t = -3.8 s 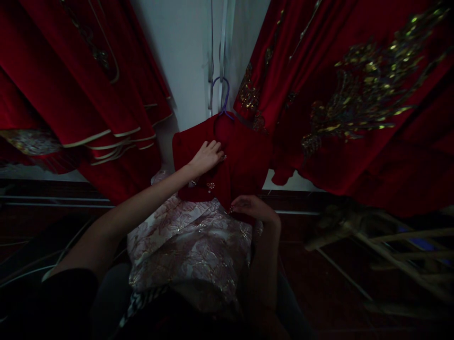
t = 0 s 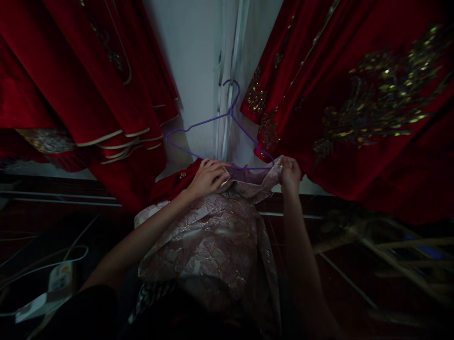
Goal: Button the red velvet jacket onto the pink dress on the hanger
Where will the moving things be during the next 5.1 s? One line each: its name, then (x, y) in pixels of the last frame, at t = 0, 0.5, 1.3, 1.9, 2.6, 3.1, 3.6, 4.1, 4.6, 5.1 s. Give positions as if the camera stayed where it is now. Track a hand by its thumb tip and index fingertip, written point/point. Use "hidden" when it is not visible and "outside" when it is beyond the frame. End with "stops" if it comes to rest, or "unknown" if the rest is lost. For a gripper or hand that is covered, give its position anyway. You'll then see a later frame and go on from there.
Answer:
red velvet jacket: (176, 183) (176, 183) (176, 183) (176, 183) (174, 178) (173, 169) (196, 157) (190, 154) (181, 150) (210, 149)
left hand: (228, 177)/(230, 178) (234, 165)/(235, 169) (179, 146)/(181, 152) (190, 128)/(192, 136) (185, 157)/(185, 162) (180, 138)/(179, 139) (212, 117)/(212, 119) (204, 119)/(203, 123) (198, 112)/(205, 128) (196, 130)/(199, 125)
right hand: (286, 158)/(284, 160) (267, 139)/(264, 140) (274, 136)/(273, 138) (271, 139)/(270, 142) (270, 139)/(269, 143) (271, 139)/(270, 142) (267, 141)/(267, 146) (239, 146)/(244, 152) (222, 159)/(222, 163) (241, 141)/(244, 136)

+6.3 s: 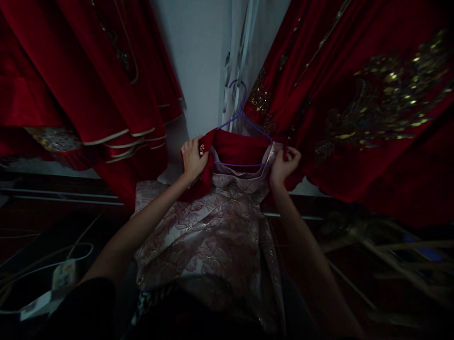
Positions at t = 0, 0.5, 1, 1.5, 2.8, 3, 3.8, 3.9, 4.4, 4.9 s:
red velvet jacket: (231, 151) (234, 149) (230, 166) (229, 164) (230, 166) (231, 166) (229, 162) (229, 163) stops
left hand: (207, 151)/(205, 138) (203, 150)/(200, 142) (227, 169)/(229, 167) (225, 167)/(221, 164) (230, 170)/(231, 171) (232, 171)/(233, 172) (222, 188)/(218, 179) (219, 187)/(211, 175) (207, 173)/(204, 168) (204, 177)/(205, 171)
right hand: (283, 150)/(287, 150) (242, 162)/(246, 161) (231, 165)/(235, 162) (231, 166)/(232, 161) (235, 169)/(236, 164) (236, 170)/(238, 165) (238, 189)/(243, 179) (241, 186)/(247, 180) (233, 186)/(234, 175) (208, 176)/(212, 169)

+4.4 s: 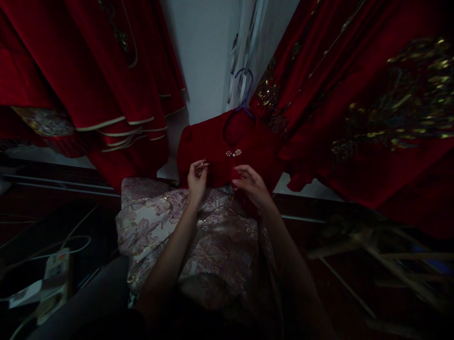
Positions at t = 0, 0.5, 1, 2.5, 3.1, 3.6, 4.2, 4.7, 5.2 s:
left hand: (206, 167)/(204, 162) (204, 172)/(204, 165) (207, 170)/(206, 166) (208, 184)/(204, 171) (204, 183)/(199, 177) (203, 187)/(195, 182) (224, 194)/(223, 195) (219, 194)/(213, 186) (220, 193)/(217, 189)
right hand: (234, 182)/(236, 170) (208, 171)/(212, 164) (213, 170)/(216, 164) (228, 175)/(225, 175) (223, 193)/(224, 188) (232, 192)/(232, 188) (247, 178)/(249, 174) (225, 194)/(222, 190) (225, 193)/(218, 189)

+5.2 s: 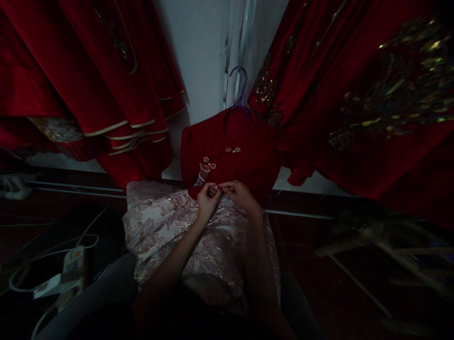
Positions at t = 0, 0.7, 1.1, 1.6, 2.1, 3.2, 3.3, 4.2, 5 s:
right hand: (225, 189)/(218, 186) (229, 185)/(222, 181) (226, 187)/(221, 183) (226, 187)/(222, 184) (227, 186)/(222, 183) (228, 186)/(224, 180) (228, 185)/(226, 178) (228, 188)/(222, 184) (226, 186)/(222, 182)

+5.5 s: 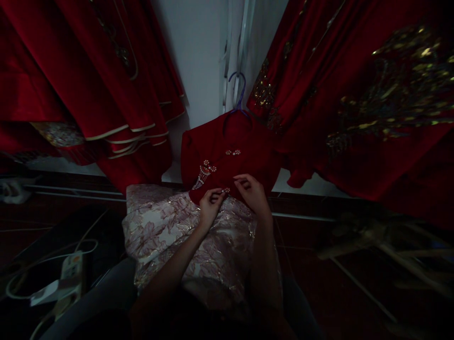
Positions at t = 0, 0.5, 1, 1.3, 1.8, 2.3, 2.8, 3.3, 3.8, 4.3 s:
red velvet jacket: (230, 159) (231, 159) (231, 157) (231, 158) (231, 158) (232, 160) (233, 162) (231, 161) (231, 138) (231, 138)
left hand: (224, 194)/(222, 190) (225, 194)/(221, 193) (211, 177)/(213, 177) (209, 167)/(212, 168) (212, 169)/(213, 169) (234, 160)/(236, 152) (238, 158)/(239, 156) (228, 147)/(228, 135) (186, 132)/(187, 121) (187, 126)/(185, 125)
right hand: (238, 182)/(235, 178) (228, 194)/(226, 189) (234, 194)/(232, 191) (239, 192)/(236, 189) (238, 192)/(236, 189) (245, 202)/(243, 200) (245, 205)/(244, 202) (230, 141)/(235, 134) (270, 135)/(277, 130) (279, 132)/(280, 134)

